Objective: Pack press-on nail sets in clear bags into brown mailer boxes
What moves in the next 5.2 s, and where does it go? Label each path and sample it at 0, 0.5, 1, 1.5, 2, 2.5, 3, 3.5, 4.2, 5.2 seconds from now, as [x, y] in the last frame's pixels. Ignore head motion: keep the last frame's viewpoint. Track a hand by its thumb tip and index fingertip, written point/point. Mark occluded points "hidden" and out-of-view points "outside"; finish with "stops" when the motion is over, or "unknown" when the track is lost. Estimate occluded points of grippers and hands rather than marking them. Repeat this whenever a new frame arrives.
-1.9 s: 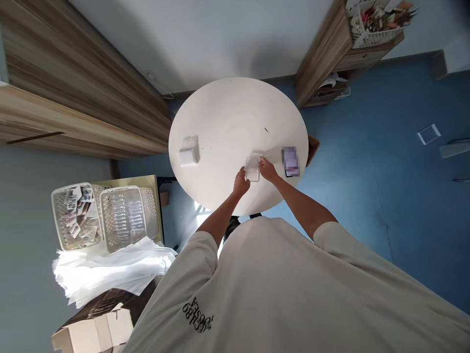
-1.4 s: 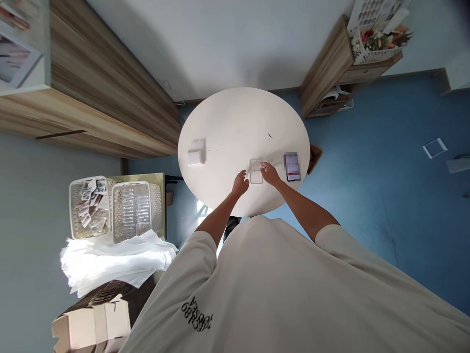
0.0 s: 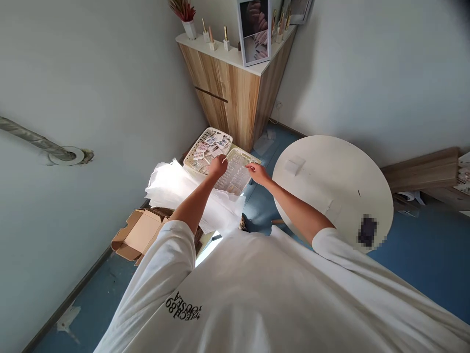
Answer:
press-on nail set card: hidden hidden hidden hidden [292, 182] [330, 210] [336, 219] [332, 218] [332, 216] [326, 210]
left hand: [225, 161]/[227, 158] [203, 160]/[204, 157] [201, 159]/[206, 156] [224, 155]/[230, 154] [285, 178]/[292, 180] [320, 206]/[327, 202] [323, 219]/[326, 213] [322, 218]/[324, 212] [328, 208]/[327, 199] [317, 212]/[322, 205]
right hand: [249, 169]/[244, 168] [227, 166]/[222, 166] [226, 164]/[221, 164] [239, 164]/[236, 162] [295, 183]/[293, 181] [332, 214]/[334, 213] [337, 226]/[339, 224] [338, 227]/[335, 223] [342, 215]/[341, 208] [331, 218]/[332, 210]

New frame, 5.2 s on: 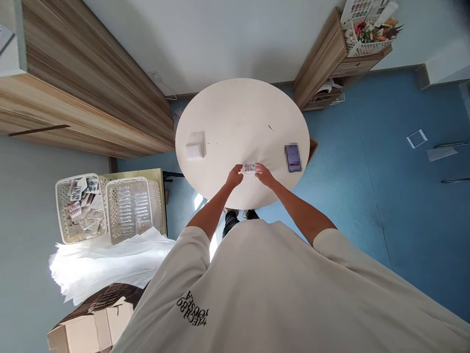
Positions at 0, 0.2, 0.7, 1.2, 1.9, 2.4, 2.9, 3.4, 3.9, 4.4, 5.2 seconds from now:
white foam wrapping sheet: [114, 261] [114, 261] [114, 261] [114, 261] [114, 261] [114, 261] [114, 261] [114, 261] [116, 258] [123, 231] [219, 175]
left hand: [241, 178]/[244, 167] [241, 179]/[245, 168] [241, 186]/[249, 176] [239, 187]/[248, 176] [234, 190]/[239, 177] [207, 198]/[208, 183] [159, 239]/[160, 221] [128, 273]/[132, 257] [130, 271]/[130, 255] [135, 255]/[129, 240] [206, 190]/[205, 175]
right hand: [254, 175]/[254, 164] [255, 176]/[253, 168] [258, 186]/[252, 176] [258, 188]/[251, 175] [259, 187]/[252, 178] [229, 187]/[221, 181] [180, 222]/[169, 219] [146, 251]/[144, 246] [115, 256]/[118, 254] [130, 217]/[134, 215] [236, 160]/[236, 160]

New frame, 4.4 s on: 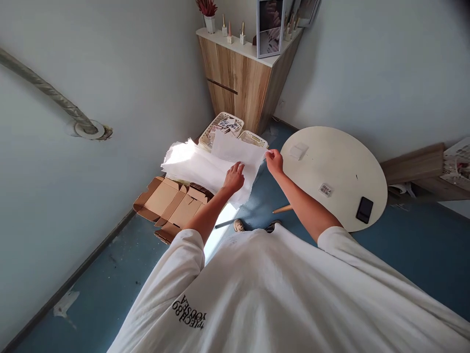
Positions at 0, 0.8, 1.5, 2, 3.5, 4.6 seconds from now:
clear plastic hinged case: [327, 189] [327, 189] hidden hidden [317, 183] [321, 188]
press-on nail set card: [327, 189] hidden hidden hidden [317, 183] [321, 189]
white foam wrapping sheet: [239, 160] [304, 177] [309, 182] [307, 184] [329, 182] [315, 183]
left hand: [242, 176]/[245, 166] [298, 178]/[302, 169] [307, 188]/[309, 183] [306, 186]/[308, 182] [313, 188]/[313, 178] [318, 193]/[320, 184]
right hand: [268, 153]/[267, 154] [332, 175]/[331, 175] [334, 183]/[330, 179] [322, 184]/[318, 184] [335, 203]/[334, 196] [327, 204]/[322, 204]

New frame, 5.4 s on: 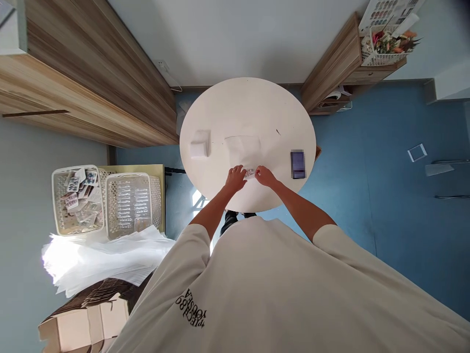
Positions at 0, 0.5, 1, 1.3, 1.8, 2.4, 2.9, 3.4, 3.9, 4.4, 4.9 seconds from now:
white foam wrapping sheet: [243, 157] [243, 157] [243, 155] [243, 154] [243, 159] [245, 160] [246, 165] [247, 163] [249, 164] [252, 163] [246, 162]
left hand: [245, 181]/[246, 175] [241, 171]/[244, 170] [247, 179]/[252, 170] [246, 179]/[250, 169] [244, 183]/[248, 174] [241, 179]/[246, 175] [243, 176]/[247, 171] [243, 183]/[251, 174] [249, 181]/[255, 170] [249, 178]/[254, 167] [241, 180]/[247, 166]
right hand: [257, 175]/[256, 176] [258, 171]/[256, 170] [258, 167]/[257, 169] [260, 169]/[258, 163] [256, 182]/[248, 178] [252, 179]/[248, 176] [252, 175]/[251, 173] [254, 171]/[257, 165] [260, 173]/[266, 170] [261, 175]/[263, 173] [253, 175]/[250, 173]

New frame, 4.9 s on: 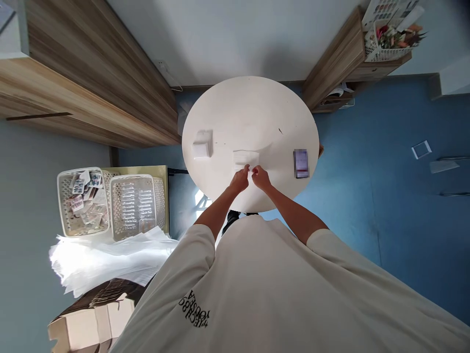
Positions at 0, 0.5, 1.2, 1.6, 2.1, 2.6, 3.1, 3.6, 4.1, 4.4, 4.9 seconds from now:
white foam wrapping sheet: [248, 162] [245, 165] [249, 163] [254, 163] [254, 163] [253, 163] [253, 163] [252, 174] [252, 170] stops
left hand: [244, 180]/[250, 166] [235, 178]/[230, 174] [244, 179]/[242, 171] [249, 178]/[250, 171] [246, 181]/[251, 171] [245, 183]/[252, 168] [245, 181]/[251, 168] [245, 190]/[251, 178] [246, 175]/[247, 168] [247, 172]/[245, 167] [247, 169]/[245, 164]
right hand: [255, 175]/[252, 173] [253, 178]/[249, 172] [253, 179]/[250, 172] [256, 178]/[250, 171] [259, 180]/[251, 172] [258, 183]/[250, 173] [258, 180]/[250, 173] [258, 188]/[251, 180] [257, 173]/[256, 169] [257, 168]/[256, 164] [257, 170]/[257, 163]

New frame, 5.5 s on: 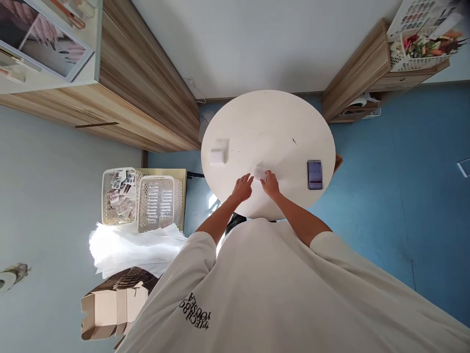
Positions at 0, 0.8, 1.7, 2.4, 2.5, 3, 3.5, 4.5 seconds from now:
white foam wrapping sheet: [260, 173] [224, 155] [228, 157] stops
left hand: [248, 188]/[253, 177] [219, 172]/[224, 161] [228, 195]/[230, 181] [191, 270]/[184, 256] [182, 283]/[174, 270] [149, 321]/[145, 313] [146, 322]/[145, 315] [129, 341]/[126, 327]
right hand: [263, 180]/[264, 174] [234, 163]/[234, 156] [254, 189]/[245, 182] [205, 245]/[195, 242] [194, 257]/[185, 255] [158, 304]/[150, 302] [147, 308]/[142, 305] [134, 318]/[129, 315]

